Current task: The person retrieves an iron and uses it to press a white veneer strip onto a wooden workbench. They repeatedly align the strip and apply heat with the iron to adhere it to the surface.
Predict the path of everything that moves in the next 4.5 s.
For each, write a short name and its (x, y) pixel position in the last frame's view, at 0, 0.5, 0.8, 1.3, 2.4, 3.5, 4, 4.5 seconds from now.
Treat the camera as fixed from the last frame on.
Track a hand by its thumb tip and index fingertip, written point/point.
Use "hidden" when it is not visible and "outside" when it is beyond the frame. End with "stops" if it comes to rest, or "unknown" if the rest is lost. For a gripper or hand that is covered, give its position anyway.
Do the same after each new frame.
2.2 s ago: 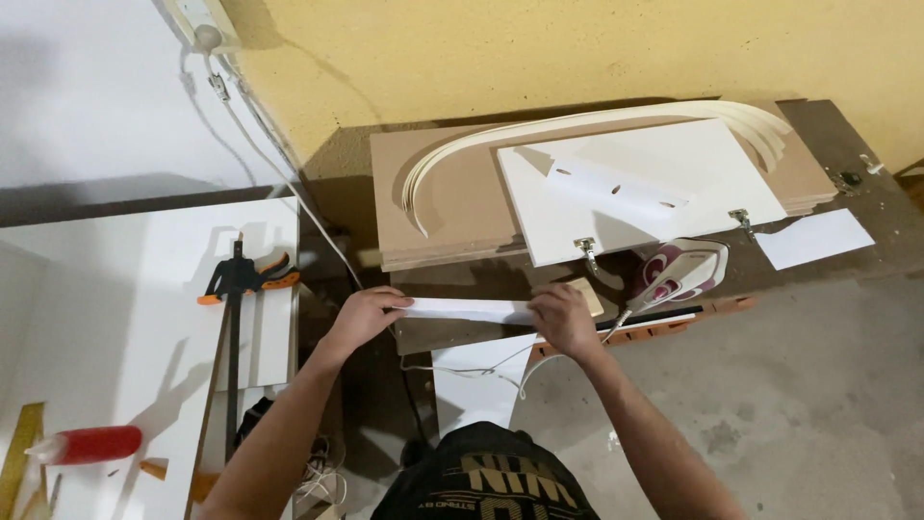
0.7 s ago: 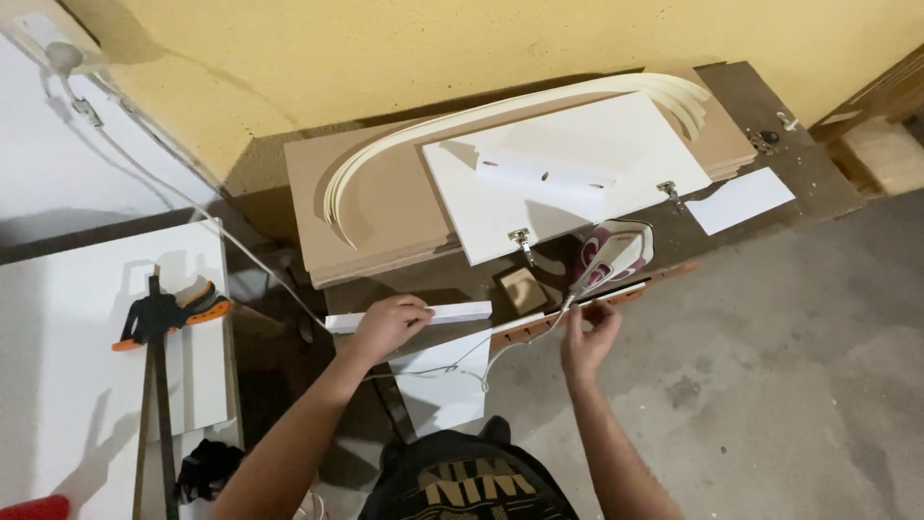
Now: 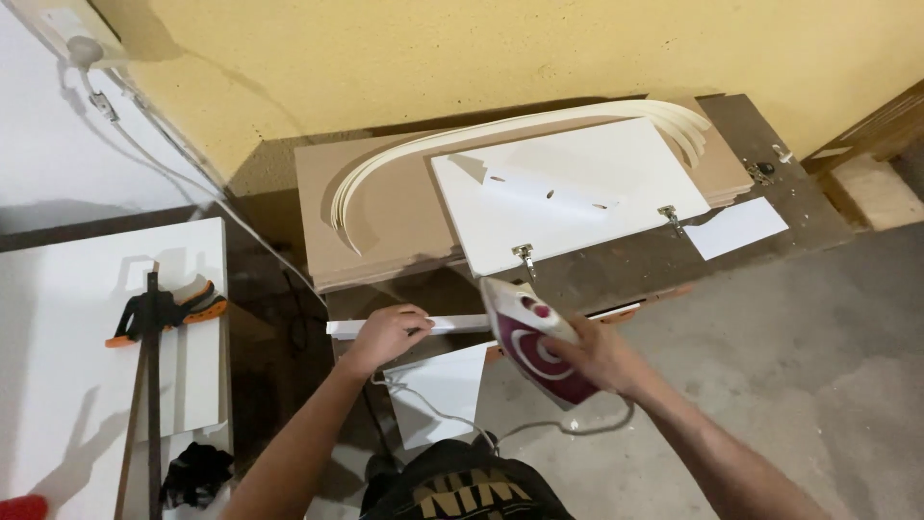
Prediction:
purple and white clothes iron: (537, 342) (488, 325) (461, 322) (406, 331) (414, 334) (408, 332) (329, 338) (414, 331)
folded white paper strip: (422, 325) (426, 324) (412, 327) (381, 329) (386, 329) (378, 330) (332, 328) (382, 329)
left hand: (431, 330)/(430, 331) (428, 334)/(425, 330) (375, 336)/(377, 334) (346, 342)/(341, 325) stops
right hand: (539, 347)/(555, 341) (478, 317)/(509, 313) (452, 316)/(484, 314) (400, 322)/(437, 319) (408, 323)/(450, 320) (400, 322)/(439, 320) (319, 333)/(367, 325) (408, 320)/(446, 320)

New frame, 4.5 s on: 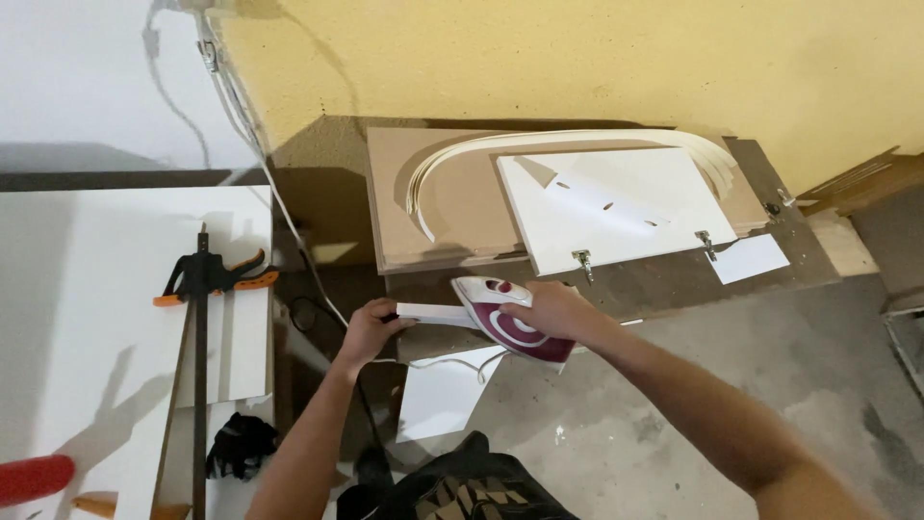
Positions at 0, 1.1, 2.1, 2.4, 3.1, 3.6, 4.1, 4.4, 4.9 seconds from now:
purple and white clothes iron: (511, 318) (508, 325) (457, 320) (432, 315) (417, 312) (460, 313) (457, 315) (536, 322) (500, 323)
folded white paper strip: (450, 315) (446, 317) (413, 313) (399, 311) (407, 311) (412, 311) (410, 312) (460, 315) (432, 314)
right hand: (502, 307)/(529, 311) (492, 312)/(522, 315) (443, 310)/(478, 312) (419, 305)/(456, 307) (405, 301)/(441, 298) (451, 303)/(483, 302) (446, 310)/(475, 305) (526, 314)/(555, 314) (485, 314)/(510, 313)

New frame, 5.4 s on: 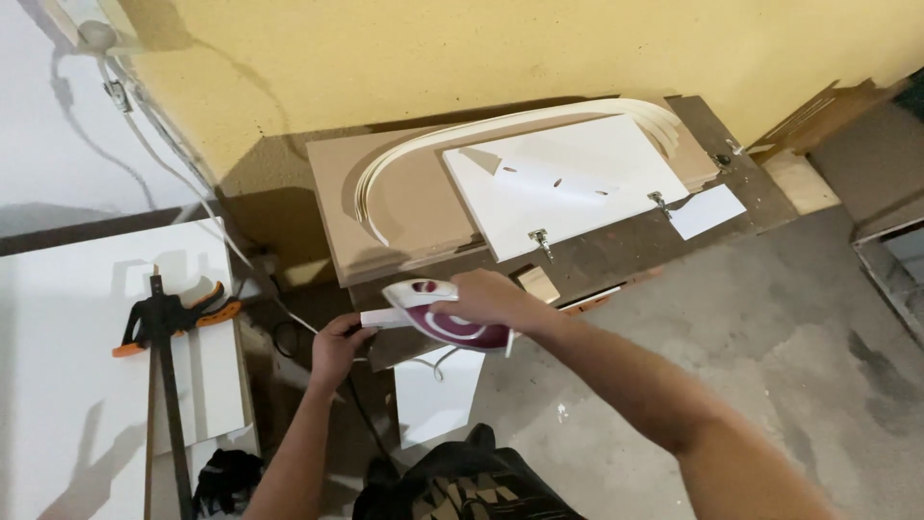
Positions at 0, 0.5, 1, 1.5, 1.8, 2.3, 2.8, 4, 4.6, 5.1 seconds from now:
purple and white clothes iron: (448, 315) (588, 341) (692, 276) (646, 243) (655, 237) stops
folded white paper strip: (384, 318) (435, 313) (442, 317) (441, 318) (444, 306) (511, 204) (506, 187) stops
narrow white veneered board: hidden hidden hidden hidden hidden (449, 315) (435, 313) hidden (438, 314) (428, 321)
small wooden block: (536, 285) (536, 285) (536, 285) (536, 285) (536, 285) (537, 282) (537, 298) (364, 308) (532, 305) (485, 310)
left hand: (376, 332)/(367, 320) (379, 329)/(365, 319) (408, 341)/(401, 301) (412, 321)/(407, 317) (414, 312)/(410, 295) (479, 204)/(482, 178) (388, 336)/(356, 294) (385, 326)/(372, 321) stops
right hand: (426, 312)/(455, 303) (581, 331)/(594, 332) (660, 281)/(671, 280) (615, 247)/(626, 241) (610, 254)/(630, 252) (521, 293)/(547, 277) (536, 319)/(533, 285) (366, 331)/(366, 294) (521, 326)/(525, 294) (482, 328)/(481, 299)

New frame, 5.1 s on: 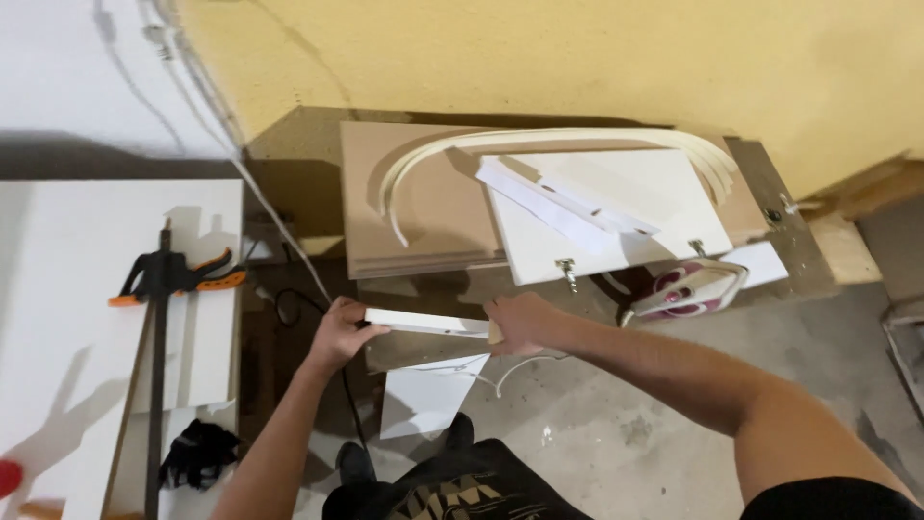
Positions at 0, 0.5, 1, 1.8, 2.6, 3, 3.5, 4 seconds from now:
narrow white veneered board: (433, 324) (454, 325) (422, 314) (440, 325) (439, 322) (479, 322) (447, 319) (491, 338)
small wooden block: (495, 329) (371, 314) (429, 317) (531, 332) (459, 320) (378, 321) (574, 337) (598, 315)
left hand: (386, 327)/(377, 316) (388, 318)/(379, 313) (388, 321)/(378, 314) (384, 327)/(380, 310) (388, 324)/(381, 314) (383, 317)/(376, 317) (393, 327)/(383, 313) (447, 364)/(444, 357)
right hand: (489, 348)/(494, 316) (372, 333)/(377, 294) (423, 336)/(428, 302) (527, 364)/(527, 334) (449, 342)/(462, 312) (374, 335)/(384, 299) (554, 349)/(574, 319) (555, 376)/(554, 343)

